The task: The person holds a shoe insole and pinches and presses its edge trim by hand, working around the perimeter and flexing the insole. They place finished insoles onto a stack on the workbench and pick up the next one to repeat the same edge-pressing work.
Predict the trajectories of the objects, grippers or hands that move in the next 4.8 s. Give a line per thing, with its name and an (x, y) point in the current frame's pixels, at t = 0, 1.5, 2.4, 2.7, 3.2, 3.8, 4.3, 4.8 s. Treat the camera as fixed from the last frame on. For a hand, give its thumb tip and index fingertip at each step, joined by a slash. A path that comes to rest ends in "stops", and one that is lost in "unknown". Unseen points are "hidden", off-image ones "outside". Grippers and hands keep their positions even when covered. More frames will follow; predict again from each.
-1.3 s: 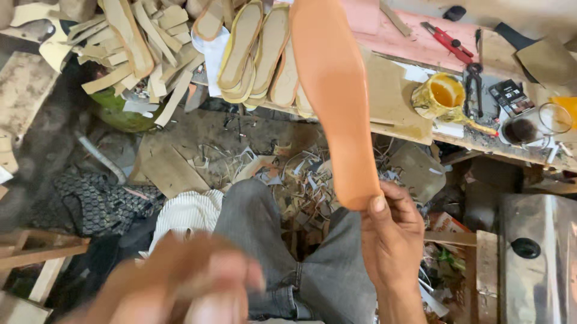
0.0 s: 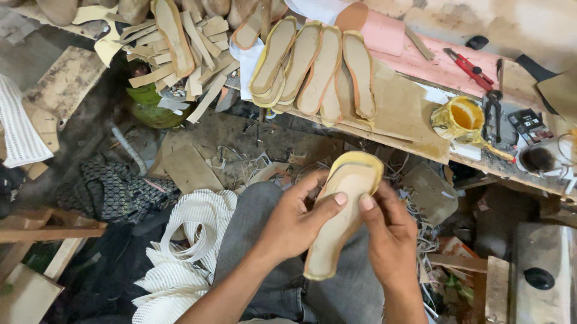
orange-trimmed shoe insole: (339, 214) (328, 180) (322, 175) (341, 180) (339, 175) (321, 177) (319, 179) (319, 193)
left hand: (343, 198)/(347, 176) (338, 178)/(334, 145) (320, 171)/(318, 144) (345, 175)/(344, 154) (357, 186)/(347, 162) (359, 183)/(346, 161) (353, 192)/(340, 168) (363, 213)/(353, 157)
right hand: (366, 202)/(366, 179) (348, 187)/(352, 182) (340, 184)/(346, 178) (359, 191)/(364, 187) (368, 188)/(370, 176) (372, 186)/(375, 176) (371, 192)/(364, 179) (379, 198)/(358, 182)

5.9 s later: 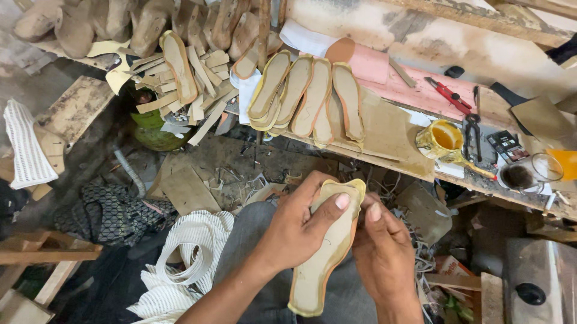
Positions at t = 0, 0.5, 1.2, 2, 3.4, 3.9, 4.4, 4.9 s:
orange-trimmed shoe insole: (328, 245) (329, 226) (337, 212) (327, 214) (323, 228) (315, 226) (312, 223) (307, 223)
left hand: (343, 199)/(340, 193) (336, 204)/(341, 168) (344, 226)/(348, 171) (337, 224)/(344, 179) (340, 238)/(354, 206) (342, 255)/(344, 182) (347, 253)/(337, 175) (339, 259)/(340, 183)
right hand: (370, 213)/(353, 195) (361, 196)/(367, 188) (349, 220)/(350, 206) (350, 230)/(353, 222) (356, 241)/(355, 236) (348, 250)/(347, 233) (351, 238)/(341, 228) (354, 244)/(351, 244)

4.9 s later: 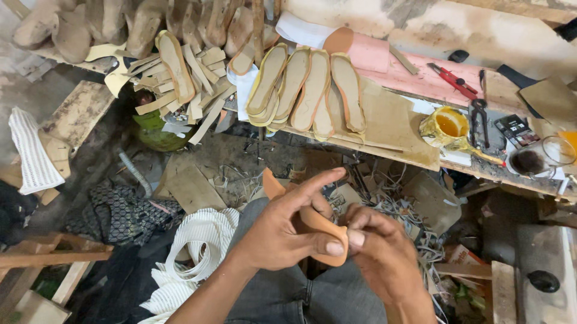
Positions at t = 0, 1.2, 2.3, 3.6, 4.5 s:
orange-trimmed shoe insole: (308, 218) (319, 254) (316, 199) (345, 252) (355, 263)
left hand: (341, 252)/(339, 175) (341, 216)/(348, 190) (305, 179)/(311, 146) (341, 201)/(333, 176) (317, 207)/(318, 213)
right hand: (356, 236)/(354, 237) (367, 209)/(357, 211) (336, 249)/(338, 212) (351, 226)/(370, 192) (349, 241)/(352, 206)

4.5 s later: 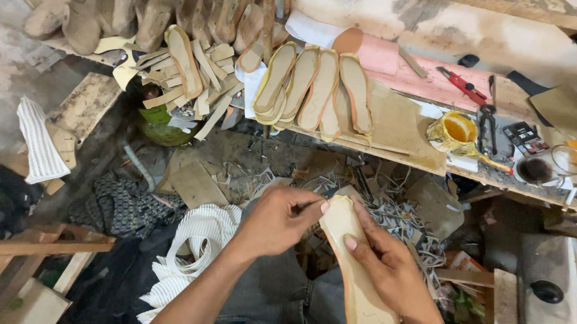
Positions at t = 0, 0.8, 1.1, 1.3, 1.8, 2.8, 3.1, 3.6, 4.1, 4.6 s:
orange-trimmed shoe insole: (358, 265) (348, 259) (337, 258) (337, 255) (315, 237) (311, 239) (288, 233) (294, 238) (327, 239) (311, 250)
left hand: (321, 208)/(322, 214) (321, 200)/(330, 205) (321, 198)/(327, 206) (325, 199)/(339, 204) (328, 201)/(336, 182) (334, 213)/(336, 202) (336, 219)/(347, 201) (337, 220)/(342, 208) (347, 219)/(349, 207) (341, 218)/(348, 207)
right hand: (352, 243)/(356, 208) (346, 238)/(357, 200) (341, 233)/(358, 198) (345, 227)/(366, 196) (348, 227)/(360, 197) (347, 249)/(355, 218) (371, 226)/(347, 230) (360, 237)/(346, 234) (365, 228)/(349, 230) (360, 239)/(344, 242)

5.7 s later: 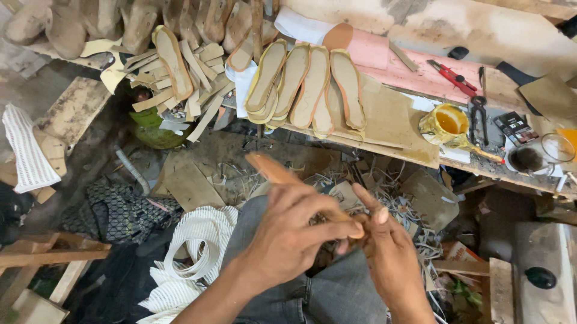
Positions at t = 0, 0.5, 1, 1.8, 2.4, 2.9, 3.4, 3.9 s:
orange-trimmed shoe insole: (347, 92) (347, 92) (347, 92) (347, 92) (347, 92) (347, 92) (347, 92) (348, 131)
left hand: (325, 232)/(351, 227) (230, 156)/(270, 127) (211, 165)/(220, 158) (259, 139)/(247, 135) (289, 117)/(286, 113) (356, 128)/(349, 119) (351, 151)/(346, 132) (318, 147)/(306, 135)
right hand: (359, 218)/(354, 200) (353, 241)/(343, 227) (382, 239)/(365, 224) outside (514, 247)/(518, 235) (420, 257)/(422, 240) (361, 233)/(358, 216) (380, 233)/(385, 212)

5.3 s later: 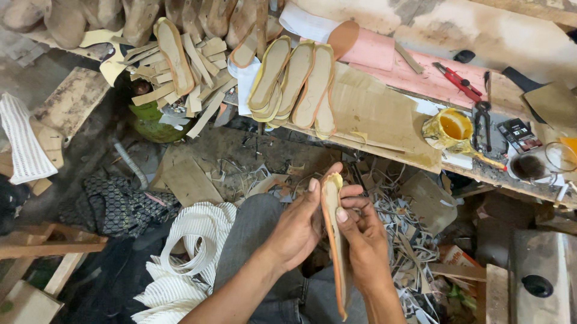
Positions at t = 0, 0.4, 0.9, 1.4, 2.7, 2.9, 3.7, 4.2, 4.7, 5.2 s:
orange-trimmed shoe insole: (334, 243) (343, 242) (329, 230) (330, 216) (340, 241) (320, 235) (282, 236) (279, 236) (308, 242) (316, 246)
left hand: (307, 182)/(341, 170) (316, 193)/(349, 193) (331, 203)/(335, 170) (347, 231)/(340, 175) (327, 198)/(344, 181) (335, 211)/(346, 200) (329, 234)/(347, 217) (329, 237)/(345, 225) (337, 229)/(347, 220) (339, 221)/(345, 207)
right hand: (342, 214)/(343, 206) (347, 214)/(356, 208) (348, 215)/(351, 209) (363, 229)/(359, 216) (348, 228)/(348, 218) (362, 236)/(371, 205) (363, 230)/(344, 236) (348, 242)/(335, 245) (362, 234)/(345, 231) (367, 225)/(348, 224)

